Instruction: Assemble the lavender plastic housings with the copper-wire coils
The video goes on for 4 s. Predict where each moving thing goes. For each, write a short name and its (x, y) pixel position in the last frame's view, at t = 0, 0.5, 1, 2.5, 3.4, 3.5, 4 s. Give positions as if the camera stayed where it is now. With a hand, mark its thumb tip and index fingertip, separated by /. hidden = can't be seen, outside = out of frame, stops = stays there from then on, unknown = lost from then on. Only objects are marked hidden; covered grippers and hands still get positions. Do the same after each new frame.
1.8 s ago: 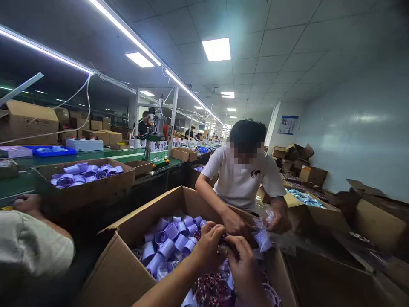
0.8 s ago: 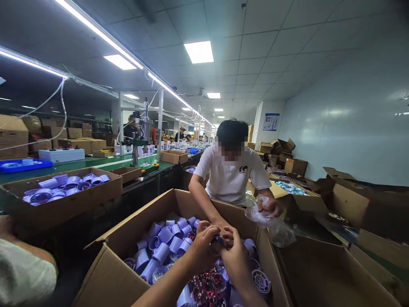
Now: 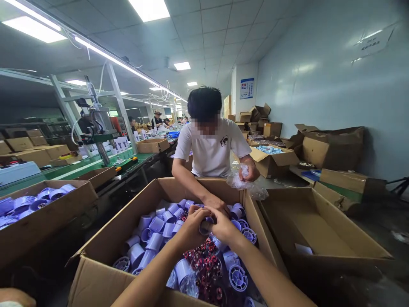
lavender plastic housing: (206, 225) (304, 206) (266, 215) stops
lavender plastic housing: hidden hidden hidden (196, 222) (187, 228) (188, 229) (188, 234)
copper-wire coil: hidden hidden hidden (206, 218) (202, 220) (201, 221) (198, 222)
left hand: (206, 232)/(213, 219) (181, 212)/(179, 210) (185, 233)/(180, 226) (201, 222)/(201, 222) (198, 212)/(201, 224) (198, 213)/(202, 225) (197, 227)/(199, 228)
right hand: (200, 226)/(200, 209) (240, 188)/(227, 191) (214, 257)/(209, 256) (205, 210)/(206, 215) (199, 223)/(192, 218) (199, 222)/(194, 218) (200, 218)/(194, 214)

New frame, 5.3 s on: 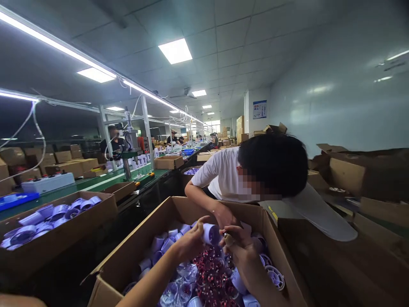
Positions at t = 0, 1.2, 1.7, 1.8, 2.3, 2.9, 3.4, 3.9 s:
lavender plastic housing: (212, 234) (208, 232) (207, 229) (206, 229) (216, 241) (215, 244) (221, 253) (219, 264)
copper-wire coil: (224, 238) (215, 254) (214, 248) (214, 247) (219, 241) (214, 246) (219, 254) hidden
left hand: (203, 223)/(213, 222) (211, 235)/(208, 221) (204, 234)/(206, 220) (203, 233)/(206, 220) (217, 248)/(220, 229) (219, 248)/(217, 234) (224, 263)/(227, 242) (219, 269)/(225, 258)
right hand: (225, 238)/(224, 232) (213, 259)/(213, 252) (213, 250)/(213, 247) (213, 250)/(213, 247) (216, 243)/(216, 237) (215, 246)/(211, 243) (225, 251)/(218, 235) (232, 259)/(219, 247)

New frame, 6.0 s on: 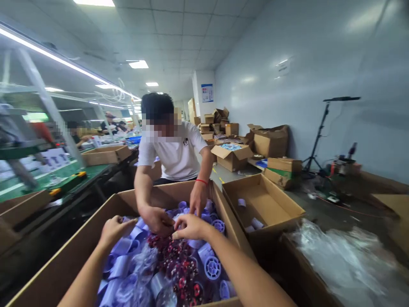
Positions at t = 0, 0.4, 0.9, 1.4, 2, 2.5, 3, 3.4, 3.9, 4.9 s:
lavender plastic housing: hidden (124, 222) (140, 240) (138, 239) (142, 219) (154, 222) (161, 225) (161, 227) (162, 228) (167, 234)
copper-wire coil: hidden (185, 208) (178, 216) (171, 228) (178, 219) (171, 226) (170, 226) (169, 227) (169, 228) hidden
right hand: (172, 240)/(177, 234) (183, 206)/(183, 210) (172, 220)/(175, 218) (168, 225)/(174, 227) (176, 218)/(179, 219) (168, 226)/(173, 227) (170, 227)/(167, 224) (174, 225)/(168, 228) (176, 224)/(170, 228) (180, 225)/(170, 222)

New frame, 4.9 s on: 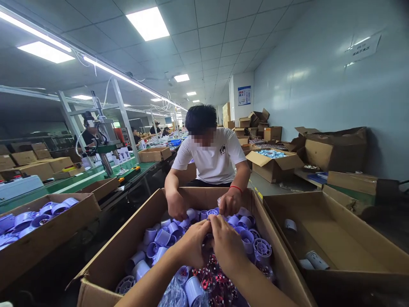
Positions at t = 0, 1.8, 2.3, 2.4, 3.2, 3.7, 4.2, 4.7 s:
lavender plastic housing: (208, 239) (263, 195) (290, 225) stops
lavender plastic housing: hidden hidden hidden hidden (190, 221) (198, 247) (187, 242) (190, 242)
copper-wire coil: hidden hidden hidden hidden (218, 230) (219, 220) (227, 217) (224, 219)
right hand: (218, 231)/(207, 225) (269, 193)/(254, 193) (209, 260)/(217, 260) (213, 283)/(215, 275) (217, 237)/(214, 229) (222, 221)/(219, 217) (227, 214)/(224, 215) (226, 217)/(222, 216)

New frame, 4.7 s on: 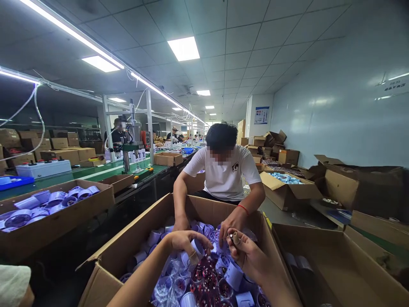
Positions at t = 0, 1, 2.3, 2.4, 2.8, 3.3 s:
lavender plastic housing: (194, 252) (207, 232) (214, 237) stops
copper-wire coil: (231, 236) (227, 247) (222, 234) (220, 234) (215, 238) hidden
left hand: (198, 266)/(210, 252) (215, 244)/(212, 225) (219, 244)/(217, 228) (218, 242)/(218, 229) (218, 241)/(217, 230) (217, 240)/(218, 234)
right hand: (234, 234)/(229, 233) (227, 250)/(224, 245) (220, 237)/(218, 231) (220, 237)/(217, 230) (221, 237)/(215, 235) (214, 240)/(209, 240)

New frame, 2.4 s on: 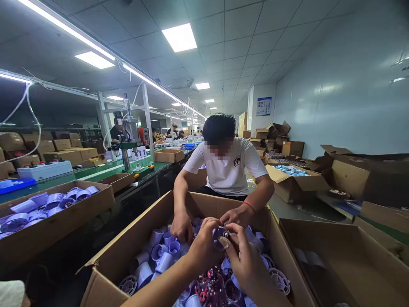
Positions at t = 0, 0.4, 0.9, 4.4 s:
lavender plastic housing: (219, 236) (218, 239) (218, 237) outside
left hand: (223, 243)/(222, 229) (223, 242)/(221, 230) (222, 240)/(222, 234) (163, 218)/(158, 215)
right hand: (224, 238)/(221, 230) (225, 239)/(219, 236) (218, 241)/(213, 241) (212, 276)/(214, 276)

